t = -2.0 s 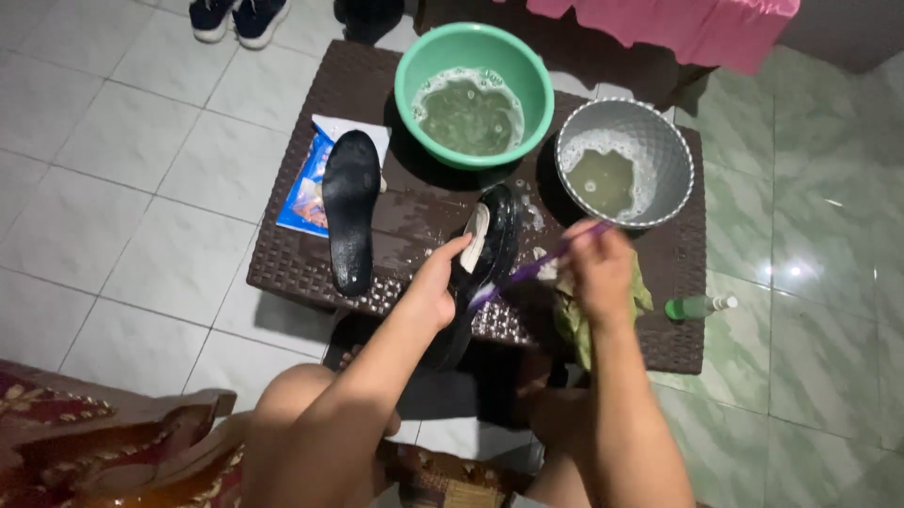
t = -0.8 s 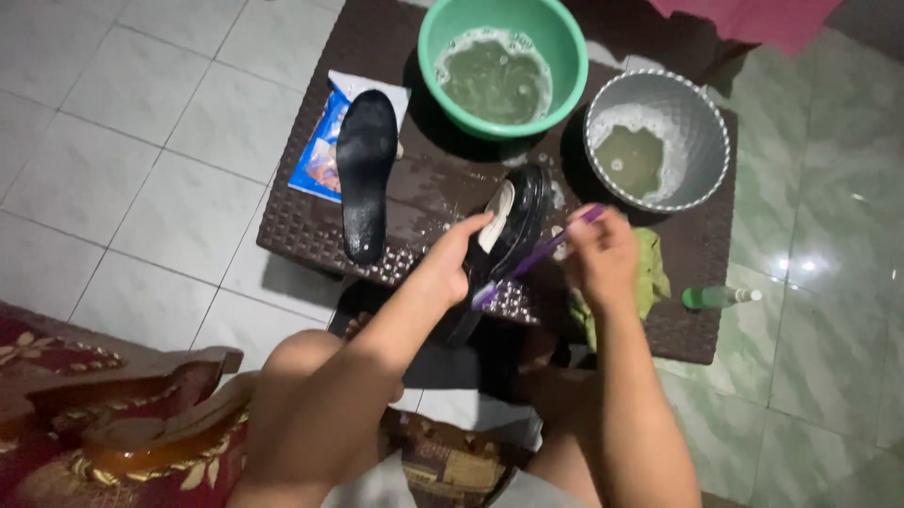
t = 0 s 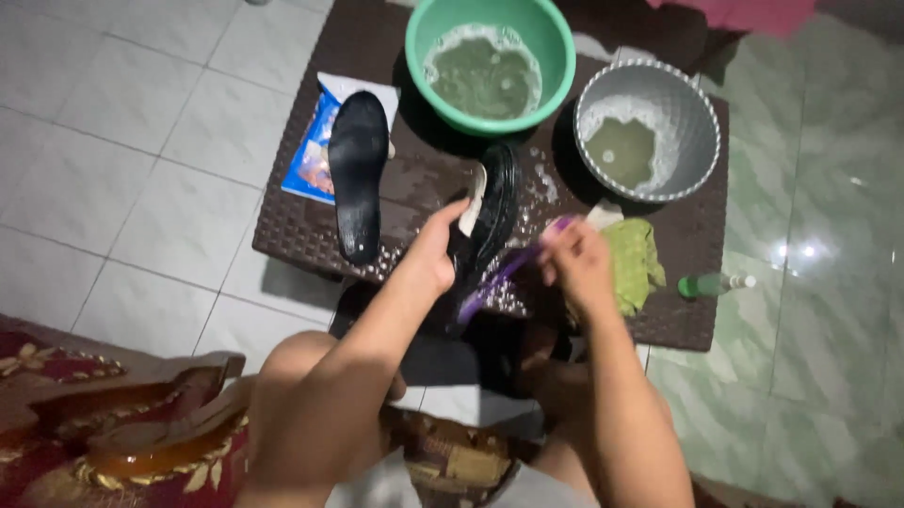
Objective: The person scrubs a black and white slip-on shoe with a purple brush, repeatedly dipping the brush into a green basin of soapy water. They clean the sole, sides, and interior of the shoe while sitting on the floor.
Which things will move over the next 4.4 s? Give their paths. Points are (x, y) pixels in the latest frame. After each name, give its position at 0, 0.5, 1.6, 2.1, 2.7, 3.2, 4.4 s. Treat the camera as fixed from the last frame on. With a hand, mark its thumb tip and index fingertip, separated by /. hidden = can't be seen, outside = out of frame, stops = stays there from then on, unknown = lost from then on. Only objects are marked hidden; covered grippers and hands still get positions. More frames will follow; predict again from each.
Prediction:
black and white loafer: (482, 233) (481, 233) (490, 240) (514, 226) (510, 247) (494, 242) (483, 241)
purple toothbrush: (514, 265) (639, 190) (625, 256) (558, 273) (568, 262) (551, 257) (539, 259)
left hand: (478, 194)/(490, 209) (469, 196)/(482, 210) (491, 266)/(513, 220) (507, 264)/(522, 223) (518, 318)/(517, 237) (488, 312)/(494, 259) (486, 308)/(503, 270)
right hand: (543, 230)/(548, 253) (708, 179)/(694, 191) (689, 258)/(664, 257) (610, 235)/(589, 243) (603, 222)/(592, 236) (586, 219)/(573, 232) (568, 222)/(564, 234)

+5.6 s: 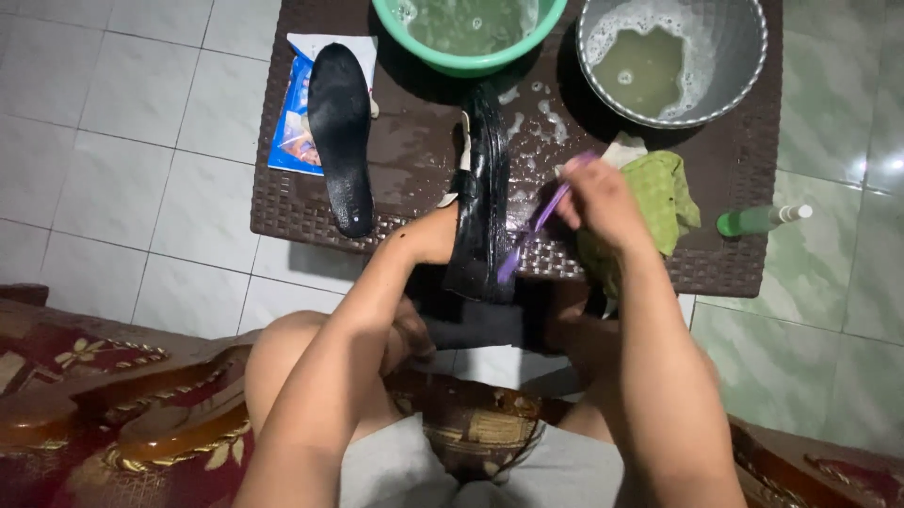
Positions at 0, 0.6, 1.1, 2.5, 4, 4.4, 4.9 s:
black and white loafer: (480, 195) (482, 194) (481, 192) (495, 188) (477, 207) (465, 216) (466, 216)
purple toothbrush: (544, 216) (549, 210) (538, 230) (626, 118) (610, 142) (582, 143) (553, 145)
left hand: (488, 269)/(507, 218) (490, 267)/(508, 216) (487, 262)/(505, 220) (488, 248)/(490, 225) (486, 243)/(497, 212) (489, 244)/(500, 218) (488, 247)/(499, 223)
right hand: (567, 167)/(564, 194) (575, 159)/(568, 184) (550, 179)/(554, 189) (699, 126)/(680, 124) (693, 160)/(672, 150) (660, 141)/(638, 139) (621, 141)/(604, 140)

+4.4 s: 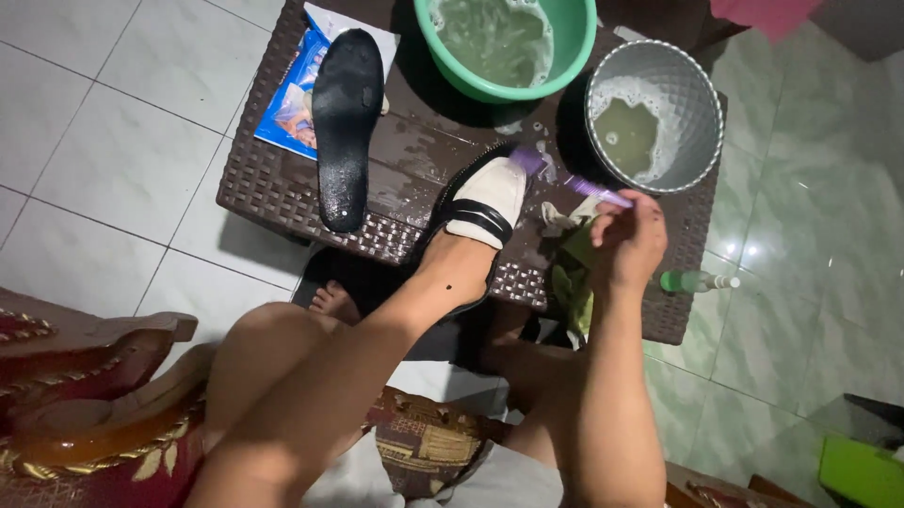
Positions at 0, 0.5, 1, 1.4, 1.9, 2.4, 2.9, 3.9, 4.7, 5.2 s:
black and white loafer: (473, 230) (475, 230) (478, 225) (507, 231) (508, 236) (499, 271) (497, 279) (478, 250) (486, 249) (484, 244)
purple toothbrush: (582, 185) (560, 181) (598, 173) (633, 189) (638, 196) (659, 224) (601, 250) (604, 223) (568, 239) (563, 235)
left hand: (497, 261)/(504, 238) (496, 263)/(502, 243) (490, 260)/(500, 243) (482, 272)/(518, 238) (472, 268)/(510, 242) (467, 281)/(507, 274) (461, 280)/(503, 281) (450, 263)/(498, 251) stops
right hand: (650, 199)/(630, 193) (623, 192)/(606, 187) (667, 193)/(650, 186) (698, 201)/(678, 197) (709, 204)/(685, 199) (739, 204)/(701, 206) (660, 197)/(635, 215) (695, 183)/(646, 194) (638, 189)/(613, 213) (652, 194)/(628, 215)

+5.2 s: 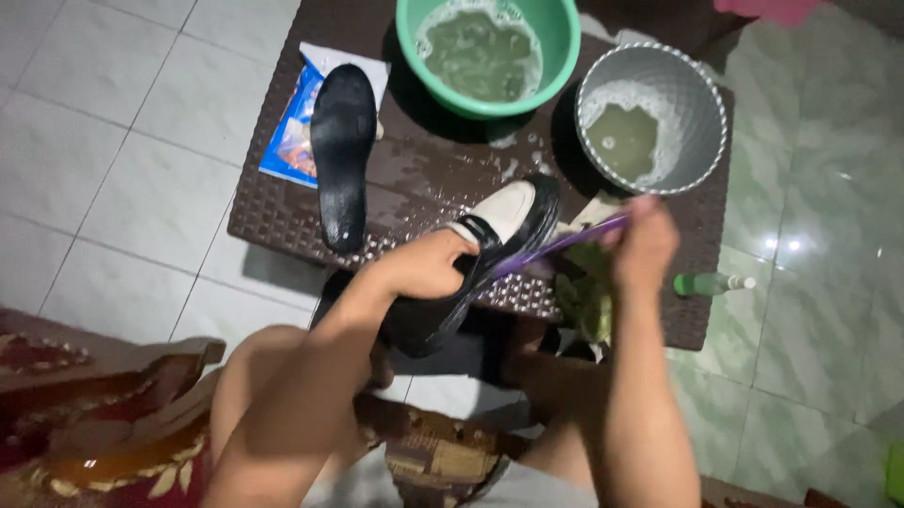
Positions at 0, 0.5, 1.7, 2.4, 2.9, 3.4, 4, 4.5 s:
black and white loafer: (477, 258) (486, 248) (460, 238) (454, 231) (476, 253) (472, 249) (473, 237) (482, 224)
purple toothbrush: (562, 244) (583, 231) (508, 54) (624, 112) (552, 251) (582, 218) (560, 226) (550, 238)
left hand: (448, 277)/(495, 264) (459, 272)/(499, 257) (434, 263)/(477, 247) (421, 250)/(472, 227) (438, 268)/(489, 251) (434, 266)/(479, 251) (438, 267)/(484, 246) (450, 258)/(489, 241)
right hand: (649, 197)/(628, 219) (668, 194)/(629, 218) (551, 46)/(538, 56) (709, 136)/(674, 130) (628, 204)/(599, 219) (667, 182)/(635, 189) (640, 188)/(614, 201) (624, 194)/(604, 210)

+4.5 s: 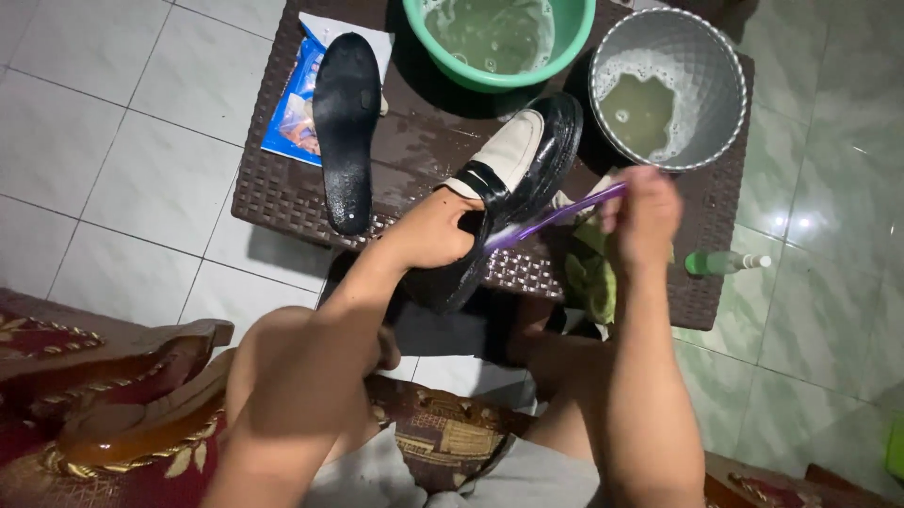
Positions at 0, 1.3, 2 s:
black and white loafer: (494, 198) (482, 179) (491, 189)
purple toothbrush: (562, 213) (567, 218) (522, 241)
left hand: (461, 234)/(501, 216) (455, 212)/(491, 199) (461, 230)/(501, 207)
right hand: (641, 165)/(619, 183) (645, 184)/(619, 197) (579, 188)/(559, 210)

